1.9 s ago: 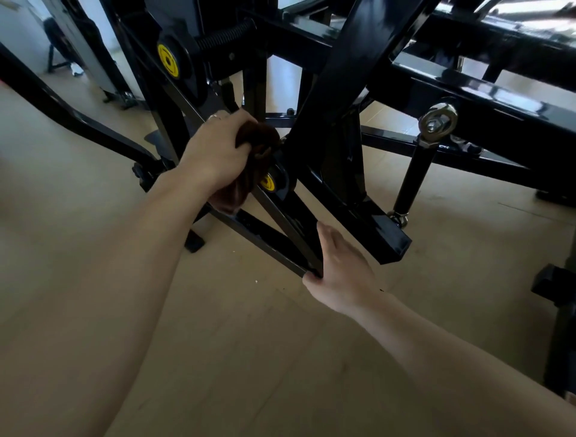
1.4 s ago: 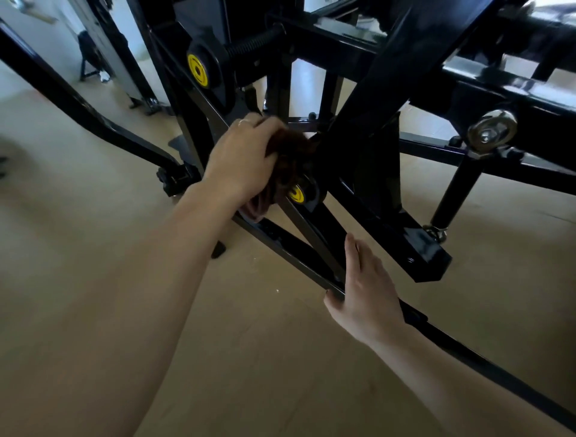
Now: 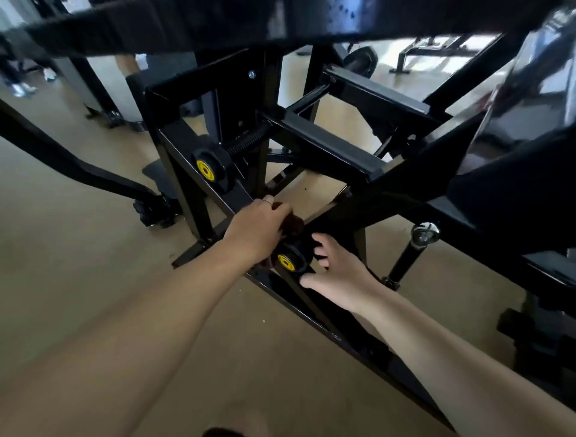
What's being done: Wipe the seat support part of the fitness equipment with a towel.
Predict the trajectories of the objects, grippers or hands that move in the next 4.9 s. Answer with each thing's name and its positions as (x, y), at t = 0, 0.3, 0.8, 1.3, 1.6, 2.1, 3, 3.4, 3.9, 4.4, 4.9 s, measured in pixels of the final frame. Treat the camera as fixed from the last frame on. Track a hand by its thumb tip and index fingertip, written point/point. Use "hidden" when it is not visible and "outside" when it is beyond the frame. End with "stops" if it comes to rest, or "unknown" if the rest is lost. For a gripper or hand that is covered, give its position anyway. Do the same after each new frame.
dark brown towel: (288, 227) (277, 220) (281, 225) (269, 209) (271, 219) (217, 146) (235, 157) (234, 153) (210, 143) (188, 134) (193, 130)
left hand: (281, 223)/(287, 205) (267, 226)/(275, 202) (260, 247)/(276, 217) (243, 206)/(256, 189) (247, 225)/(262, 200) (188, 136)/(188, 112) (233, 189)/(247, 165) (233, 163)/(232, 139) (200, 134)/(210, 114) (173, 158)/(183, 135) (184, 160)/(189, 133)
right hand: (302, 277)/(310, 229) (273, 271)/(276, 221) (278, 275)/(283, 238) (281, 272)/(284, 234) (283, 271)/(285, 233) (279, 251)/(283, 232) (264, 239)/(278, 234) (268, 231)/(294, 238) (273, 231)/(294, 239) (270, 232)/(290, 243) (276, 229)/(284, 246)

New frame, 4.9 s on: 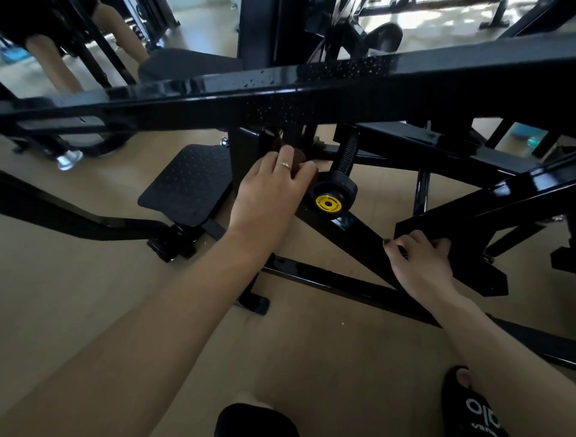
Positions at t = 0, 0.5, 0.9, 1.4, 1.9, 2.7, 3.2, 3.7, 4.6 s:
dark brown towel: (296, 162) (280, 192) (332, 241) (267, 202) (338, 250) (346, 256) (392, 297) (395, 293) (406, 297)
left hand: (287, 197)/(297, 167) (257, 183)/(245, 185) (321, 239)/(314, 243) (265, 192)/(255, 194) (330, 240)/(326, 246) (345, 251)/(340, 255) (382, 279)/(382, 283) (372, 276)/(374, 279) (379, 284)/(378, 286)
right hand: (393, 242)/(391, 255) (417, 275)/(406, 243) (411, 260)/(406, 246) (417, 278)/(412, 256) (404, 246)/(386, 249) (419, 244)/(391, 242) (472, 258)/(437, 251) (452, 287)/(427, 276) (450, 291)/(433, 276)

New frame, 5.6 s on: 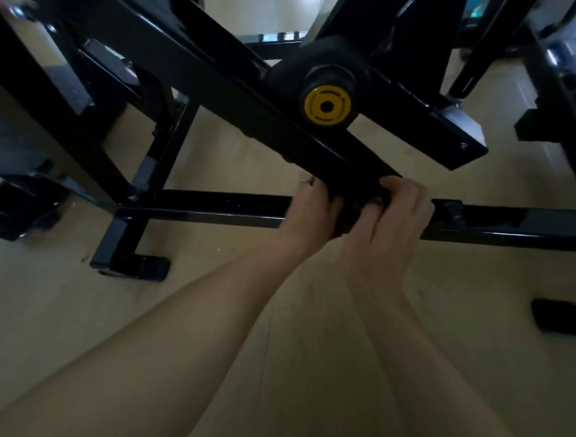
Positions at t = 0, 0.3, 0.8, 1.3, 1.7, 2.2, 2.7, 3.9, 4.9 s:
dark brown towel: (340, 216) (337, 226) (203, 199) (261, 195) (225, 185) (239, 208) (216, 197) (187, 192) (160, 229)
left hand: (337, 195)/(336, 183) (342, 210)/(343, 183) (208, 194)/(201, 184) (262, 204)/(263, 186) (229, 187)/(227, 181) (248, 204)/(245, 187) (208, 201)/(223, 192) (179, 204)/(185, 181) (143, 203)/(155, 189)
right hand: (379, 206)/(384, 186) (354, 251)/(359, 227) (290, 238)/(290, 190) (290, 239)/(289, 191) (286, 243)/(289, 190) (275, 233)/(287, 193) (276, 231)/(291, 197) (268, 230)/(292, 194) (276, 221)/(292, 193)

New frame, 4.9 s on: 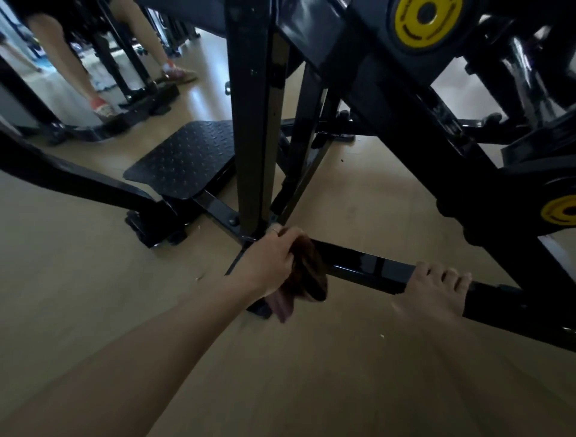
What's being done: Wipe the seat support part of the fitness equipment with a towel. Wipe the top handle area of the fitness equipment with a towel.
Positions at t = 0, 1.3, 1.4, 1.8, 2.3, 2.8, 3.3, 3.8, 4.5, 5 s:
dark brown towel: (301, 273) (253, 96) (253, 83) (264, 120) (254, 66) (253, 97) (246, 147) (249, 176) (245, 112) (246, 113)
left hand: (294, 246)/(306, 236) (244, 106)/(227, 85) (268, 91)/(235, 67) (285, 133)/(264, 117) (283, 57)/(231, 37) (278, 103)/(233, 80) (276, 142)/(221, 115) (274, 181)/(224, 161) (274, 113)/(215, 91) (273, 118)/(217, 86)
right hand: (403, 290)/(422, 266) (353, 290)/(358, 236) (353, 290)/(357, 235) (351, 291)/(358, 236) (344, 291)/(358, 236) (340, 290)/(359, 236) (353, 292)/(358, 237) (347, 293)/(358, 238) (346, 294)/(357, 237) (336, 283)/(332, 251)

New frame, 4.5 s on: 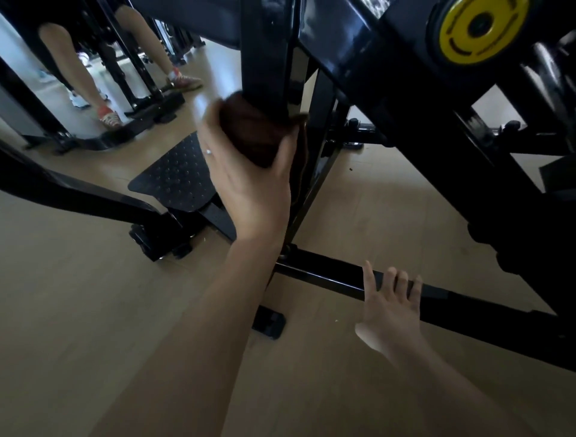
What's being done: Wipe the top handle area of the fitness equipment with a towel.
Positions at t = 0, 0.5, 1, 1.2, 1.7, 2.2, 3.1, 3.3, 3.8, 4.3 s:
dark brown towel: (257, 131) (259, 132) outside outside outside (254, 77) hidden hidden hidden hidden
left hand: (289, 132)/(225, 109) (287, 137)/(228, 103) outside outside outside (276, 65)/(247, 17) unknown
right hand: (361, 315)/(371, 255) (353, 308)/(347, 272) outside outside outside outside unknown

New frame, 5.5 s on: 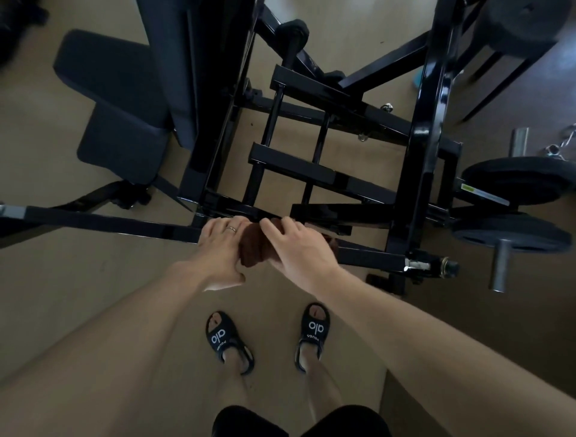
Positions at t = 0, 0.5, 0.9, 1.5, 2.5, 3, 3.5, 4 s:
dark brown towel: (263, 243) (345, 254) (271, 242) (236, 239) (164, 225) (214, 234) (78, 217) (150, 227)
left hand: (244, 276)/(254, 220) (240, 274)/(258, 229) (245, 275)/(255, 222) (151, 264)/(152, 207) (139, 261)/(153, 211) (70, 243)/(35, 184) (58, 255)/(45, 194) (33, 253)/(9, 202)
right hand: (266, 255)/(262, 218) (352, 271)/(351, 233) (278, 255)/(277, 218) (243, 253)/(239, 215) (166, 243)/(167, 207) (217, 248)/(220, 213) (98, 225)/(89, 198) (163, 241)/(159, 207)

